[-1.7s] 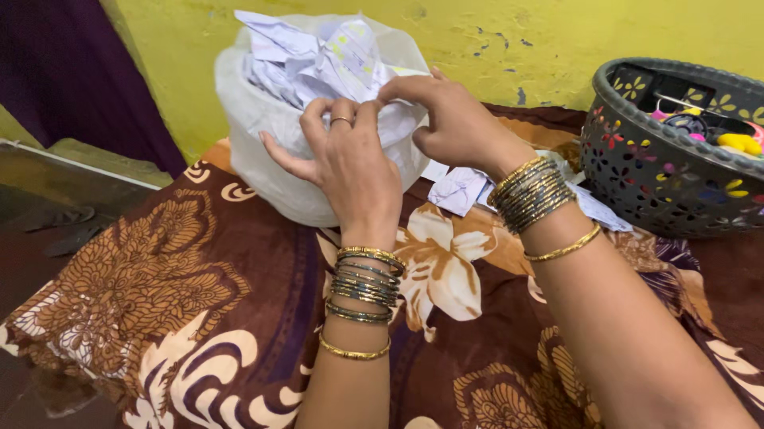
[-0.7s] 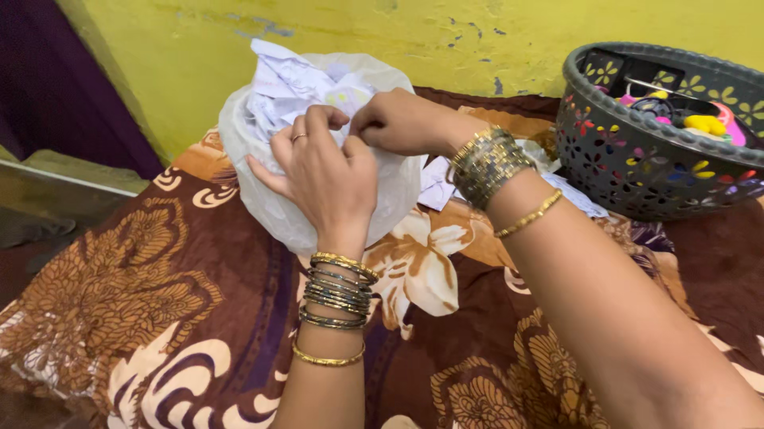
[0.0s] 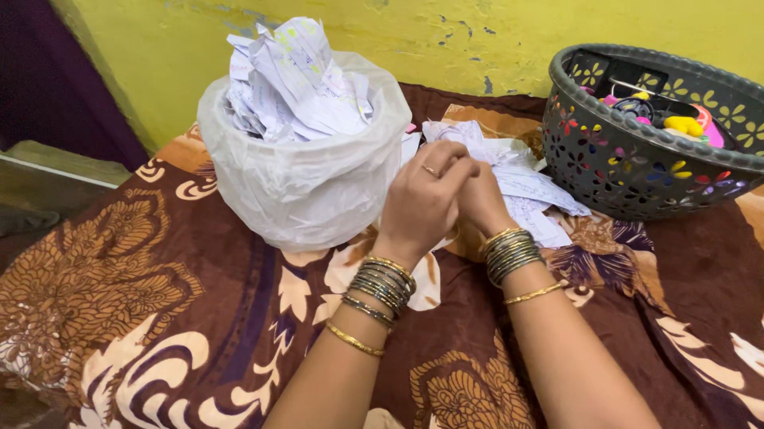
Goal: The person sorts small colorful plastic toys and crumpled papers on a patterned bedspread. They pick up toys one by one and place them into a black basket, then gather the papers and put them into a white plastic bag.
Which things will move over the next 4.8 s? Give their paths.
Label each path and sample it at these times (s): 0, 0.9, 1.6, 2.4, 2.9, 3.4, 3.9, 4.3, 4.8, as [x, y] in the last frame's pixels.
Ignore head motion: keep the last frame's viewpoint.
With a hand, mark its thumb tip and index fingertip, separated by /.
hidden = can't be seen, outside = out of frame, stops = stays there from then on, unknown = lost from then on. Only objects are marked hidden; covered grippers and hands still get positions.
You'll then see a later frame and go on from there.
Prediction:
crumpled lined paper with blue writing: [427, 172] [447, 129] [322, 91] [310, 93] [296, 111] stops
light blue plastic toy: hidden [445, 173] [445, 173] [445, 173] [445, 173] [453, 164] [464, 168] [459, 179] [626, 83]
left hand: [453, 180]/[468, 170] [449, 151]/[415, 96] [317, 110]/[326, 79] [321, 120]/[314, 114] [416, 157]/[430, 140] [425, 181]/[420, 165] [418, 184]/[411, 175] [445, 172]/[434, 167] [451, 163]/[440, 161]
right hand: [442, 174]/[441, 172] [479, 123]/[476, 111] [399, 126]/[400, 79] [355, 139]/[343, 125] [470, 144]/[459, 135] [451, 193]/[437, 171] [463, 185]/[461, 172] [454, 190]/[462, 179] [636, 100]/[637, 96]

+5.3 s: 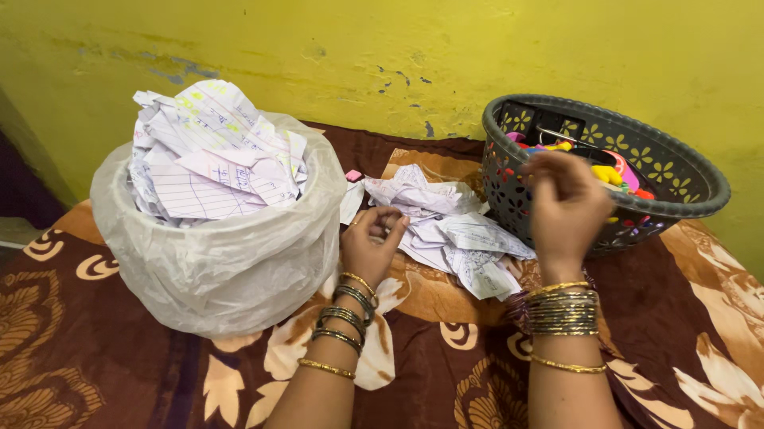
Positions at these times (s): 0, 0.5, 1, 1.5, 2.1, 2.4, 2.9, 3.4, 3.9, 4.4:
light blue plastic toy: [534, 151] [548, 155] [548, 155] hidden hidden hidden hidden hidden hidden hidden
yellow plastic toy with handle: [606, 175] [606, 175] [569, 161] [543, 151] [562, 149] [558, 145] [516, 137] stops
black round plastic toy: hidden hidden hidden [600, 143] [653, 141] [652, 139] [658, 160] [664, 181] stops
folded paper with blue handwriting: [481, 235] [481, 235] [481, 235] [481, 235] [481, 235] [481, 235] [481, 235] [481, 235] [467, 234] [462, 235]
left hand: [407, 222]/[398, 215] [412, 219]/[400, 200] [400, 218]/[399, 208] [485, 218]/[491, 206] [556, 172]/[544, 171] [563, 166]/[550, 171] [553, 170]/[550, 165] [533, 155]/[550, 137] [437, 248]/[456, 226] [430, 260]/[443, 232]
right hand: [542, 168]/[533, 156] [429, 220]/[425, 212] [605, 174]/[599, 152] [552, 179]/[535, 170] [571, 177]/[585, 159] [585, 169]/[598, 151] [556, 164]/[529, 126] [575, 173]/[572, 149] [504, 252]/[489, 228] [501, 254]/[490, 231]

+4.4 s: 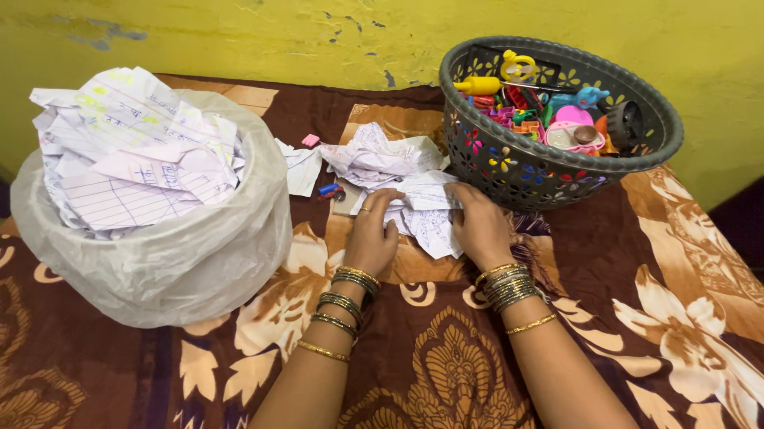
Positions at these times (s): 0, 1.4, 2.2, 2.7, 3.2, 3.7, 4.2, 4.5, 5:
white plastic bag: [155, 238] [155, 238] [155, 238] [202, 233] [196, 229] [196, 228] [196, 222] [188, 226] [152, 222]
folded paper with blue handwriting: [424, 192] [159, 172] [170, 181] [139, 167] stops
left hand: [390, 223]/[400, 194] [181, 194]/[165, 161] [188, 180]/[166, 163] [81, 159]/[75, 176] [47, 119]/[37, 119] [78, 152]/[89, 160] [34, 117]/[40, 129] [80, 154]/[91, 173] outside
right hand: [461, 210]/[448, 187] [207, 184]/[175, 182] [204, 146]/[189, 141] [264, 140]/[266, 119] [282, 127]/[284, 127] [262, 98]/[269, 105] [256, 76]/[254, 62] [252, 115]/[257, 118] [274, 93]/[282, 89]

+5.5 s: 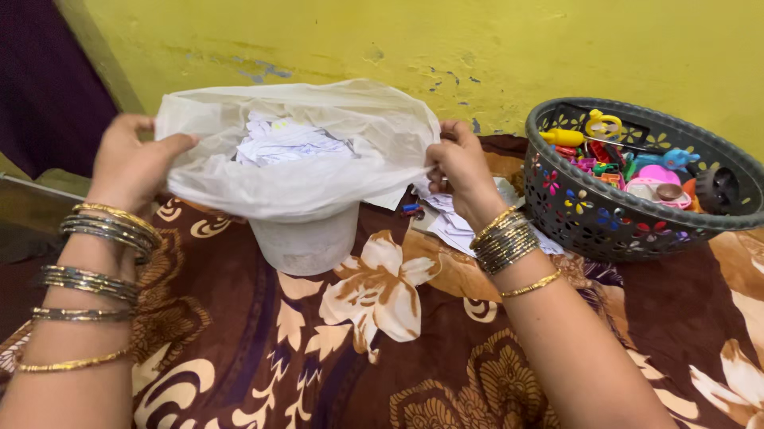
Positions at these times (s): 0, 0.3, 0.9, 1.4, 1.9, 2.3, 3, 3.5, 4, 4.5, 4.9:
white plastic bag: [298, 179] [314, 205] stops
white paper with red writing: hidden [464, 237] [463, 236] [468, 227] [497, 208] [452, 143] [294, 142] [320, 147] [319, 163] stops
torn white paper scrap: hidden hidden [523, 274] [523, 274] [523, 274] [523, 274] [523, 274] [523, 274] [523, 274] [524, 291] [516, 275]
left hand: [189, 142]/[161, 128] [309, 144]/[306, 128] [428, 242]/[436, 220] [443, 243]/[446, 217] [490, 205]/[475, 176] [434, 137]/[423, 126] [266, 149]/[243, 115] [299, 142]/[302, 137] [488, 222]/[499, 213] [499, 287]/[515, 279] [503, 286]/[514, 272]
right hand: [426, 151]/[431, 128] [463, 155]/[453, 163] [456, 269]/[471, 227] [478, 252]/[474, 225] [513, 216]/[517, 208] [481, 167]/[495, 123] [345, 140]/[316, 125] [386, 165]/[377, 158] [496, 220]/[494, 209] [549, 299]/[530, 275] [555, 301]/[522, 277]

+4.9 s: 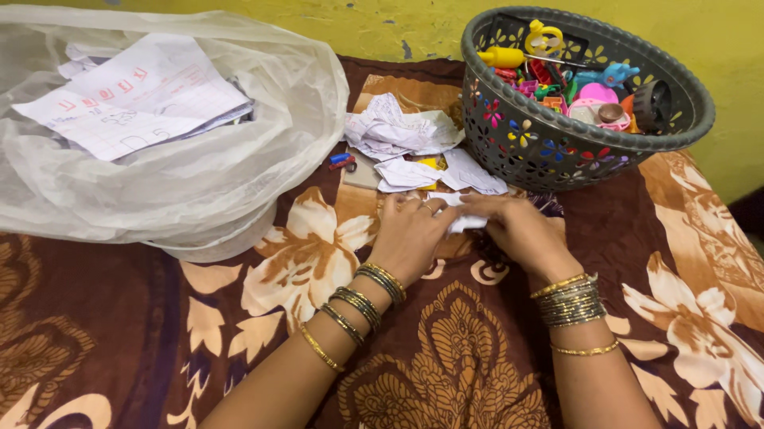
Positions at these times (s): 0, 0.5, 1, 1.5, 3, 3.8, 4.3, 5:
torn white paper scrap: [458, 212] [418, 147] [149, 62] [218, 105] [145, 103] hidden hidden hidden
small folded white paper: [408, 174] [408, 174] hidden hidden [417, 172] [221, 110] [211, 102] [202, 101]
left hand: [445, 226]/[456, 209] [381, 165]/[385, 113] [132, 96]/[158, 87] [205, 87]/[199, 84] [388, 197]/[397, 186] [168, 125]/[183, 98] [157, 118]/[183, 123] [391, 154]/[405, 159]
right hand: [499, 233]/[465, 212] [442, 142]/[419, 114] [280, 106]/[243, 73] [337, 131]/[317, 120] [443, 175]/[430, 174] [282, 143]/[263, 129] [327, 150]/[308, 144] [463, 156]/[459, 142]

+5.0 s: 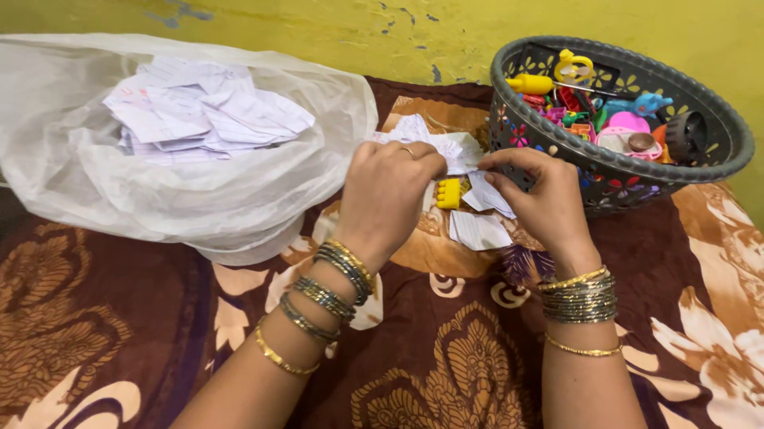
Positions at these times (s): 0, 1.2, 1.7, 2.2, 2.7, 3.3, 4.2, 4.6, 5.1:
folded pink-lined paper: [479, 230] [466, 201] [361, 131] [224, 131] [240, 121] [235, 128] stops
gray cardboard piece: [367, 199] [367, 199] [367, 199] [367, 199] [367, 199] [387, 196] [402, 194] [425, 169] [426, 153]
left hand: [423, 170]/[436, 176] [445, 204]/[441, 188] [334, 128]/[321, 88] [215, 144]/[186, 111] [235, 125]/[222, 105] [425, 163]/[432, 151] [376, 201]/[380, 181] [399, 184]/[384, 157] [420, 155]/[407, 125]
right hand: [489, 176]/[486, 163] [466, 197]/[476, 187] [400, 135]/[420, 94] [252, 154]/[252, 150] [259, 172]/[255, 144] [422, 178]/[420, 162] [406, 217]/[410, 182] [440, 176]/[434, 177] [468, 154]/[419, 168]

